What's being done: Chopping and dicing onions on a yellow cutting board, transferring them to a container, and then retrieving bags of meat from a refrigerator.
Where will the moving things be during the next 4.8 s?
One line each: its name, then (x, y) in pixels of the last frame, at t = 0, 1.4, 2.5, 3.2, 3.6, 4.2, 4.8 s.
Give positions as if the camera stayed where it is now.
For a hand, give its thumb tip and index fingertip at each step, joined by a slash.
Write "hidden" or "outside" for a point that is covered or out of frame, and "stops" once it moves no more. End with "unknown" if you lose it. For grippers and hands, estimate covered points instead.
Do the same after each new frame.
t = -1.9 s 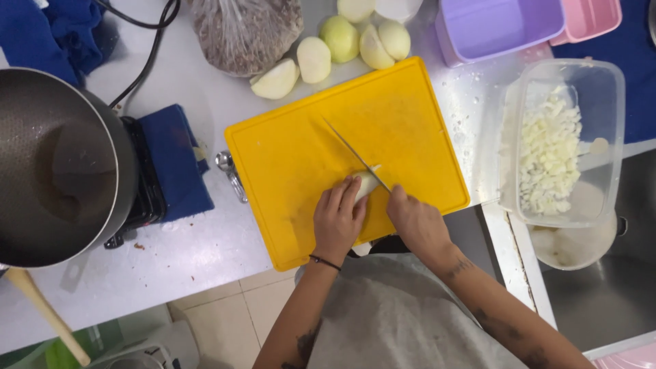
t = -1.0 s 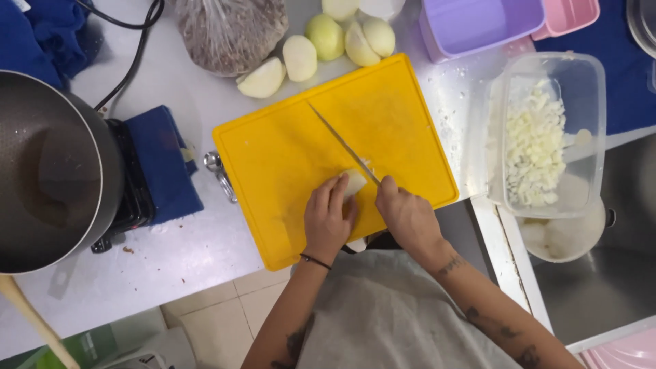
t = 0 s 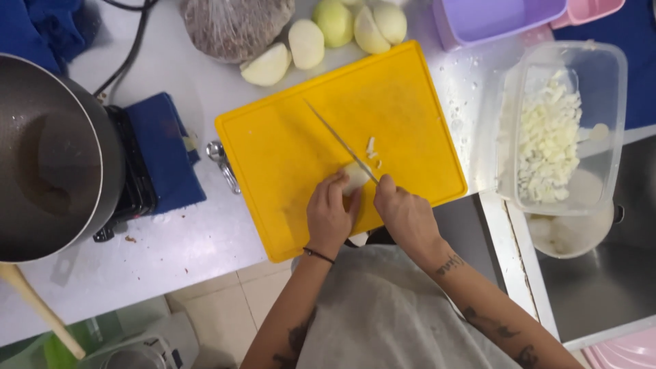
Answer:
left hand: (361, 188)/(347, 179) (360, 190)/(350, 182) (352, 185)/(348, 184) (349, 185)/(343, 187) (346, 189)/(342, 189) (346, 189)/(341, 192) (344, 189)/(340, 194)
right hand: (387, 195)/(388, 197) (378, 200)/(384, 196) (374, 198)/(383, 196) (372, 198)/(380, 195) (373, 196)/(381, 198) (372, 199)/(380, 196) (365, 196)/(373, 190)

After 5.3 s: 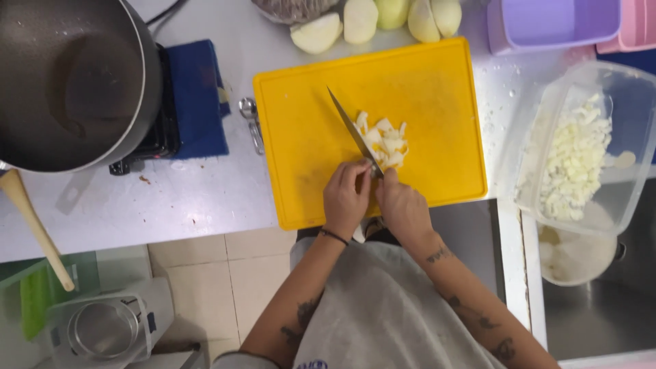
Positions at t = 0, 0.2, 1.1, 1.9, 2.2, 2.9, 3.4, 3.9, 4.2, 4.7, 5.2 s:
chef's knife with black handle: (364, 147) (376, 140) (374, 143) (372, 147) (368, 143) (379, 161) (368, 152) (366, 151) (365, 153) (360, 154) (416, 119)
left hand: (368, 168)/(365, 169) (369, 169)/(366, 169) (374, 168)/(372, 170) (378, 179)/(370, 159) (368, 178)/(372, 174) (372, 174)/(371, 167) (370, 172)/(371, 170) (363, 167)/(364, 170) (363, 172)/(366, 172) (360, 170)/(363, 171) (378, 165)/(381, 162)
right hand: (381, 184)/(389, 180) (388, 179)/(397, 178) (390, 180)/(398, 173) (391, 180)/(398, 179) (389, 178)/(396, 178) (386, 200)/(394, 201) (395, 185)/(403, 181) (393, 181)/(403, 175) (385, 189)/(395, 178) (383, 186)/(392, 182) (429, 150)/(437, 152)

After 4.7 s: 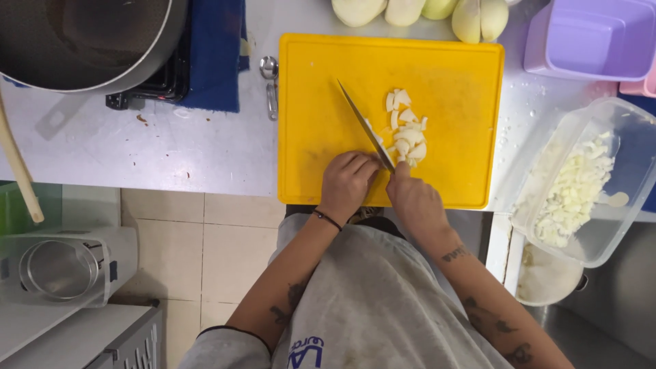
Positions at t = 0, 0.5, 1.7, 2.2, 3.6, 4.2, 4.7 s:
chef's knife with black handle: (376, 142) (439, 120) (415, 125) (407, 123) (391, 126) (385, 118) (435, 97)
left hand: (376, 159)/(378, 160) (394, 157)/(397, 155) (380, 136)/(390, 115) (387, 159)/(393, 117) (385, 150)/(375, 135) (351, 139)/(349, 131) (345, 115)/(348, 104)
right hand: (392, 180)/(401, 177) (445, 153)/(452, 157) (425, 163)/(434, 163) (415, 161)/(424, 164) (393, 165)/(402, 173) (387, 156)/(398, 161) (452, 126)/(465, 128)

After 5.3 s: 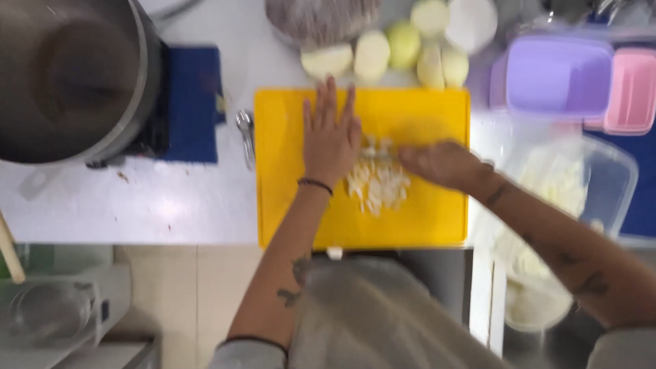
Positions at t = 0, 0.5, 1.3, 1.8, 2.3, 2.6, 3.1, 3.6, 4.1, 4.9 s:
chef's knife with black handle: (381, 154) (392, 169) (366, 186) (357, 187) (380, 163) (376, 161) (376, 168) (408, 175) (415, 188) (410, 210)
white onion piece, cut into bits: (377, 178) (377, 178) (377, 178) (377, 178) (377, 178) (377, 178) (377, 178) (377, 178) (377, 178) (390, 164)
left hand: (357, 119)/(355, 87) (373, 131)/(376, 97) (366, 136)/(380, 106) (356, 138)/(374, 109) (348, 129)/(351, 89) (345, 126)/(348, 86) (353, 130)/(360, 90) (398, 240)/(410, 214) (388, 214)/(392, 184) (396, 203)/(414, 182)
right hand: (408, 166)/(399, 156) (427, 182)/(422, 173) (380, 205)/(395, 195) (374, 208)/(387, 210) (410, 175)/(398, 161) (410, 172)/(403, 162) (399, 184)/(404, 176) (422, 199)/(413, 202) (428, 218)/(420, 214) (413, 248)/(442, 250)

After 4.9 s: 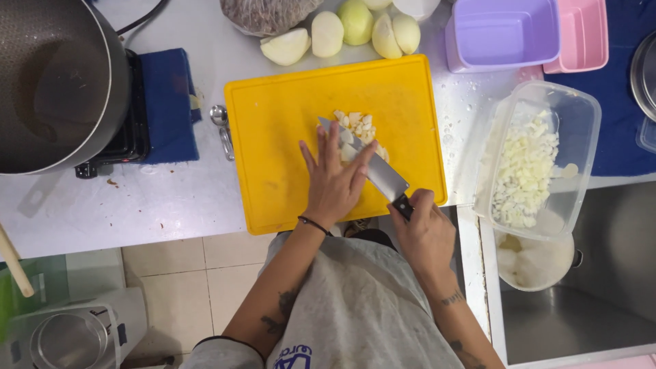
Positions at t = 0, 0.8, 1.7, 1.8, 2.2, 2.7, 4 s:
chef's knife with black handle: (380, 172) (315, 149) (308, 140) (306, 142) (301, 137) (323, 141) (335, 150)
left hand: (365, 166)/(378, 143) (290, 168)/(295, 134) (289, 156)/(290, 155) (291, 156)/(292, 156) (285, 159)/(275, 161) (299, 161)/(301, 141) (297, 162)/(305, 142)
right hand: (389, 209)/(415, 204) (330, 184)/(344, 184) (317, 172)/(327, 179) (309, 177)/(319, 181) (303, 175)/(312, 181) (332, 176)/(345, 175) (340, 171)/(338, 178)

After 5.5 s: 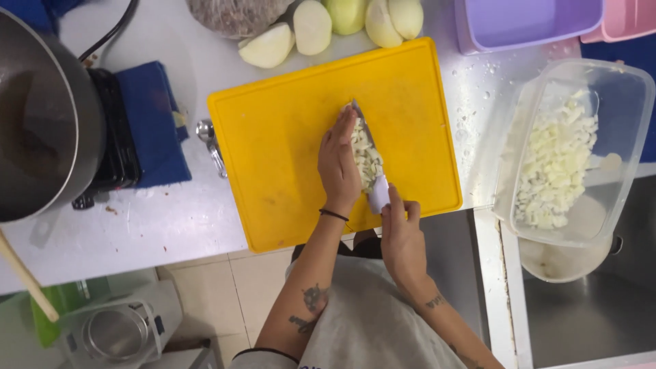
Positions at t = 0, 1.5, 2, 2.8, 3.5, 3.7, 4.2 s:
chef's knife with black handle: (376, 181) (568, 270) (608, 269) (553, 353) (421, 179) (398, 185) (363, 186)
white onion piece, cut into bits: (365, 157) (355, 166) (355, 166) (355, 166) (351, 182) (357, 181) (361, 175)
left hand: (342, 139)/(354, 110) (617, 137)/(621, 103) (604, 167)/(629, 137) (558, 151)/(594, 112) (364, 132)/(385, 121) (356, 155)/(382, 140) (343, 148)/(364, 118)
right hand: (386, 210)/(393, 188) (558, 325)/(573, 294) (580, 322)/(609, 306) outside (438, 206)/(438, 189) (409, 219)/(417, 199) (363, 223)/(374, 204)

